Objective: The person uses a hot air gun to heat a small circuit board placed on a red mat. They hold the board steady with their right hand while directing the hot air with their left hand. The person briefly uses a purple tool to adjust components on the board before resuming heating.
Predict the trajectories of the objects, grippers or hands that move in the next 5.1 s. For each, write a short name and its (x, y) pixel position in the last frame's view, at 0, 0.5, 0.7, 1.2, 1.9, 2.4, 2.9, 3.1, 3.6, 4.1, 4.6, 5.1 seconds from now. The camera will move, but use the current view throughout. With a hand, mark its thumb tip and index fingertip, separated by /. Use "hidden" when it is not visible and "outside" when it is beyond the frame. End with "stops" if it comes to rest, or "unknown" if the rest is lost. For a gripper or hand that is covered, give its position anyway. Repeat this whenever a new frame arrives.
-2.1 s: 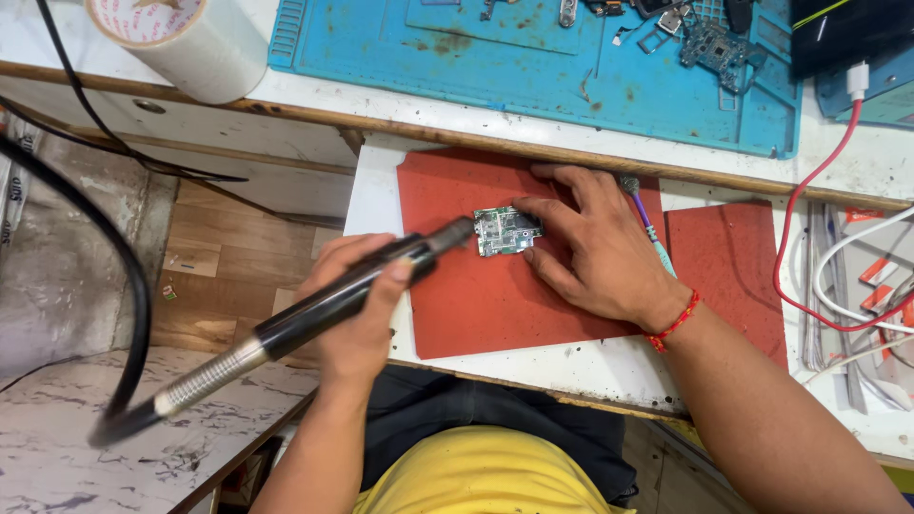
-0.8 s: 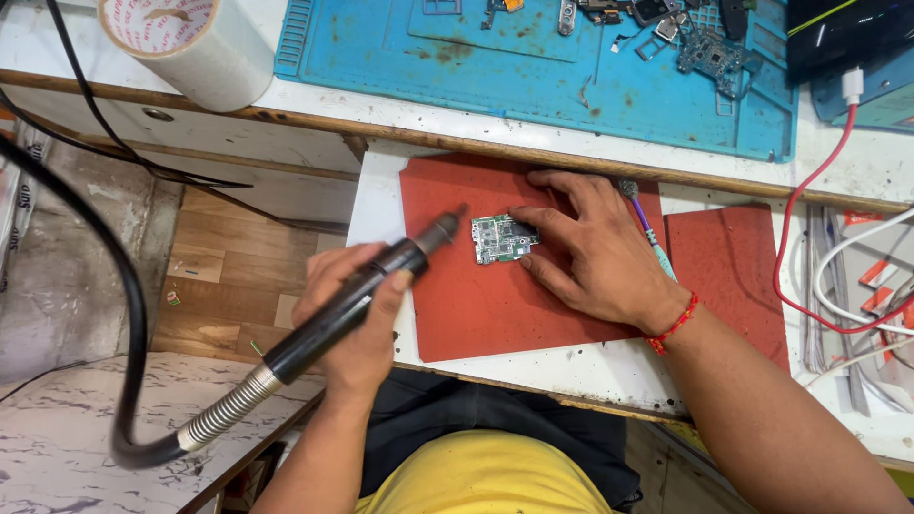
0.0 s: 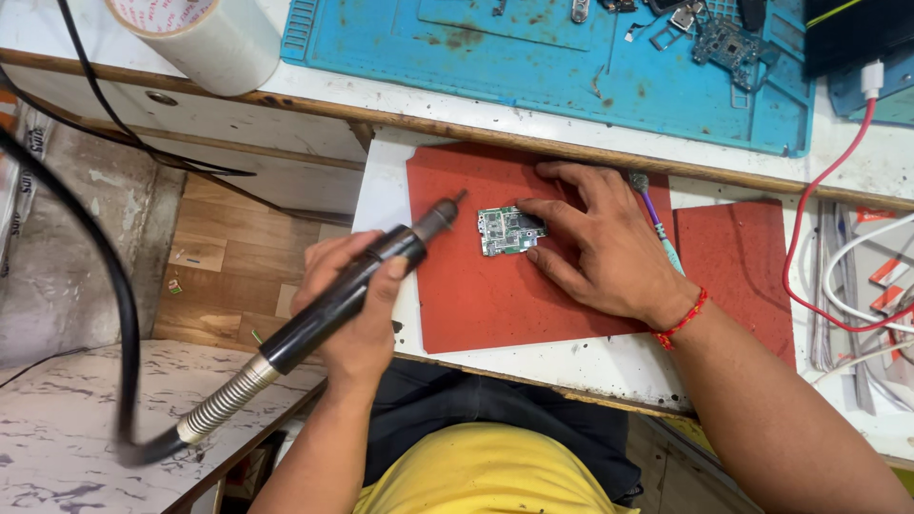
black hot air gun: (337, 303) (340, 304) (360, 320) (358, 323) (363, 319) (375, 315) (374, 312) (345, 299) (351, 301) (349, 305) (347, 305) (355, 316)
left hand: (418, 277)/(396, 254) (418, 282)/(394, 253) (429, 285)/(402, 256) (424, 282)/(399, 253) (438, 292)/(413, 262) (451, 290)/(423, 259) (449, 291)/(424, 264) (433, 277)/(404, 253) (440, 284)/(413, 255) (431, 289)/(407, 259) stops

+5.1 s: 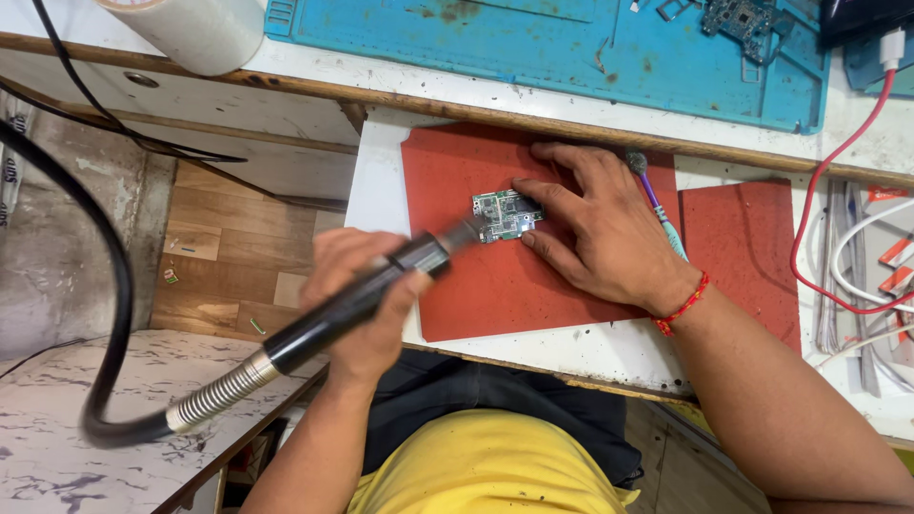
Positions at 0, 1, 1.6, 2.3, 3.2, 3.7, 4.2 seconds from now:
black hot air gun: (348, 307) (355, 307) (350, 297) (358, 311) (377, 311) (353, 307) (352, 302)
small green circuit board: (506, 216) (501, 217) (496, 223) (490, 226) (489, 226) (503, 208) (506, 212)
left hand: (428, 276)/(399, 243) (427, 275)/(402, 244) (439, 281)/(408, 244) (440, 283)/(403, 245) (449, 281)/(418, 251) (420, 280)/(397, 247) (425, 277)/(401, 245)

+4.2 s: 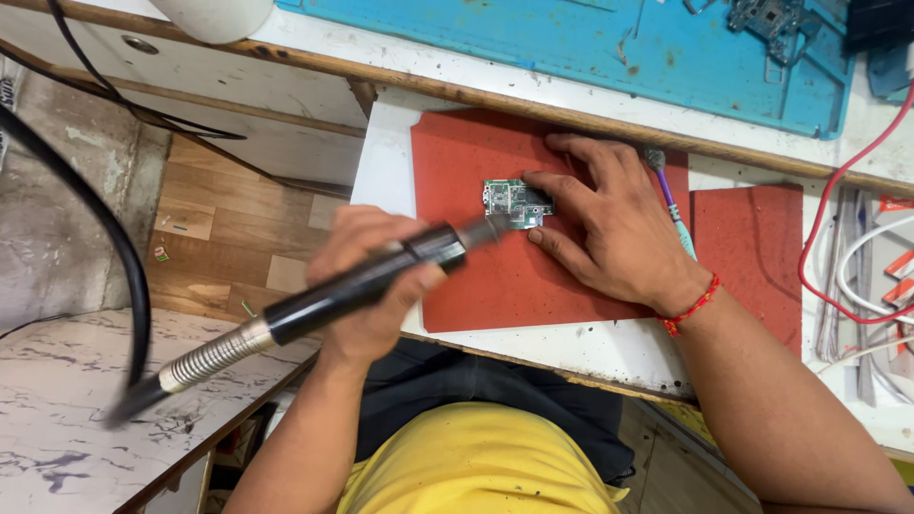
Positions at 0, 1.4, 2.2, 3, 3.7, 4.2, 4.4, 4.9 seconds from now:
black hot air gun: (357, 287) (385, 301) (331, 280) (348, 279) (349, 277) (349, 270) (364, 281) (356, 282)
left hand: (433, 265)/(410, 231) (471, 292)/(440, 242) (424, 260)/(400, 234) (435, 260)/(409, 229) (440, 259)/(409, 229) (444, 261)/(418, 229) stops
right hand: (537, 235)/(531, 177) (552, 224)/(534, 183) (553, 216)/(541, 174) (542, 232)/(530, 177) (539, 231)/(535, 172) (538, 235)/(531, 181) (537, 235)/(536, 174) (541, 227)/(537, 187)

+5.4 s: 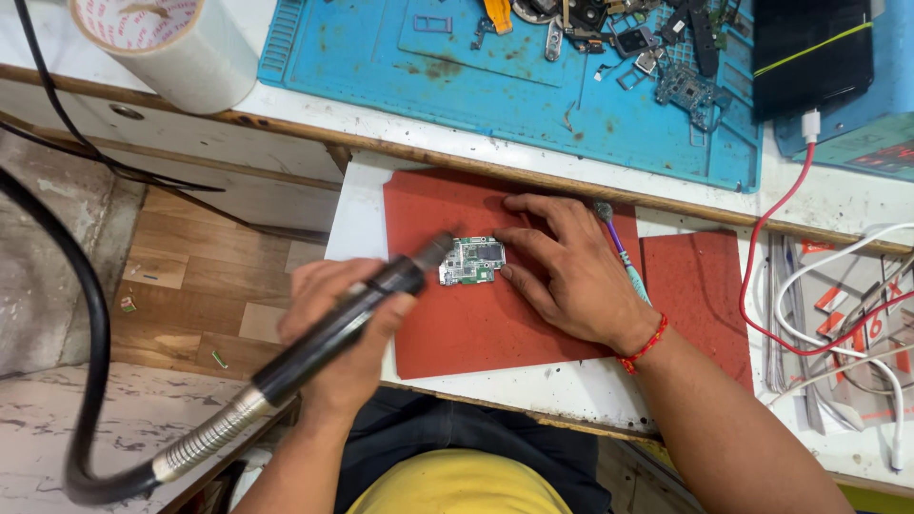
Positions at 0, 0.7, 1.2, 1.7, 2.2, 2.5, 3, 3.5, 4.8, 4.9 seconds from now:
black hot air gun: (331, 334) (333, 347) (330, 354) (333, 356) (342, 351) (331, 339) (329, 335) (327, 346) (318, 339) (318, 338)

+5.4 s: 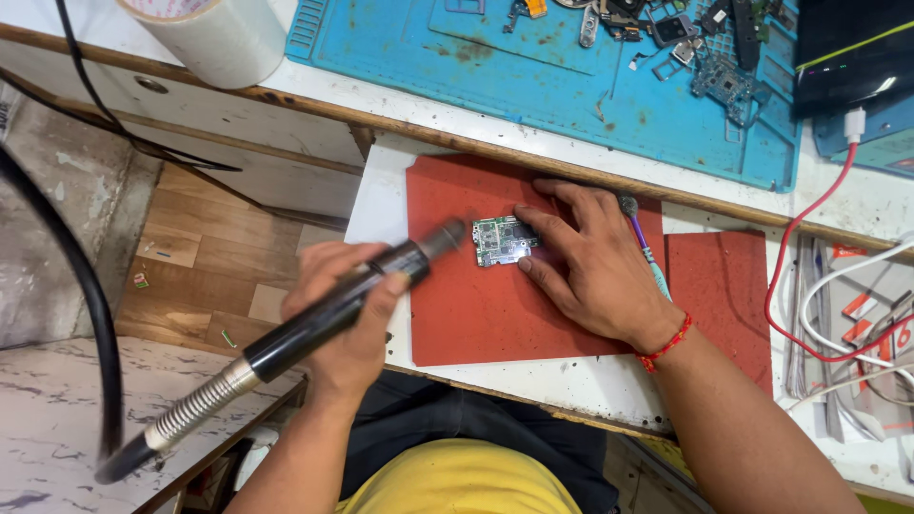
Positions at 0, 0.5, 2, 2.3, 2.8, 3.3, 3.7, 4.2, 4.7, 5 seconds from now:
black hot air gun: (330, 314) (334, 311) (355, 333) (358, 321) (364, 327) (365, 331) (340, 309) (320, 317) (324, 304) (340, 309)
small green circuit board: (504, 241) (503, 240) (500, 247) (496, 246) (493, 247) (491, 254) (490, 255) (496, 241) (502, 228) (498, 239)
left hand: (419, 295)/(400, 271) (423, 292)/(400, 268) (426, 292)/(397, 262) (434, 299)/(407, 265) (438, 300)/(409, 264) (440, 306)/(415, 270) (439, 298)/(412, 257) (415, 289)/(387, 261) (414, 282)/(388, 254) (427, 293)/(401, 260)

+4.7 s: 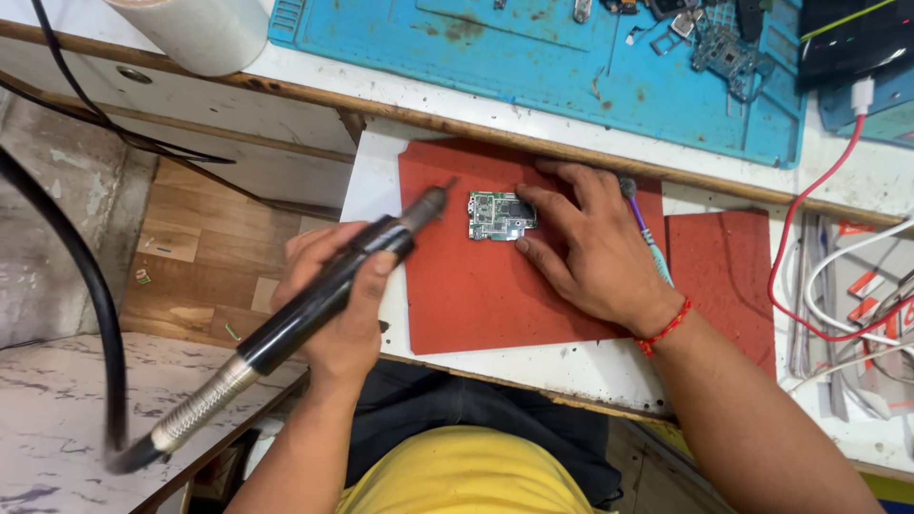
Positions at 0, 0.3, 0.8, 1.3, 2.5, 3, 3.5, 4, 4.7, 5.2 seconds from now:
black hot air gun: (320, 298) (336, 304) (330, 303) (336, 303) (348, 305) (344, 308) (382, 326) (418, 293) outside outside
small green circuit board: (501, 216) (502, 232) (502, 235) (498, 235) (476, 241) (455, 258) (370, 357) stops
left hand: (411, 274)/(385, 246) (425, 285)/(398, 251) (422, 282)/(396, 252) (428, 290)/(403, 259) (421, 278)/(393, 245) (420, 282)/(397, 255) (454, 307)/(421, 272) (333, 311)/(346, 285) outside (126, 39)/(147, 25)
right hand: (524, 246)/(523, 190) (525, 253)/(516, 201) (526, 254)/(518, 200) (534, 242)/(527, 197) (526, 251)/(519, 209) (528, 251)/(519, 210) (519, 289)/(515, 220) (534, 304)/(546, 233) (644, 265)/(679, 231) (645, 270)/(658, 247)

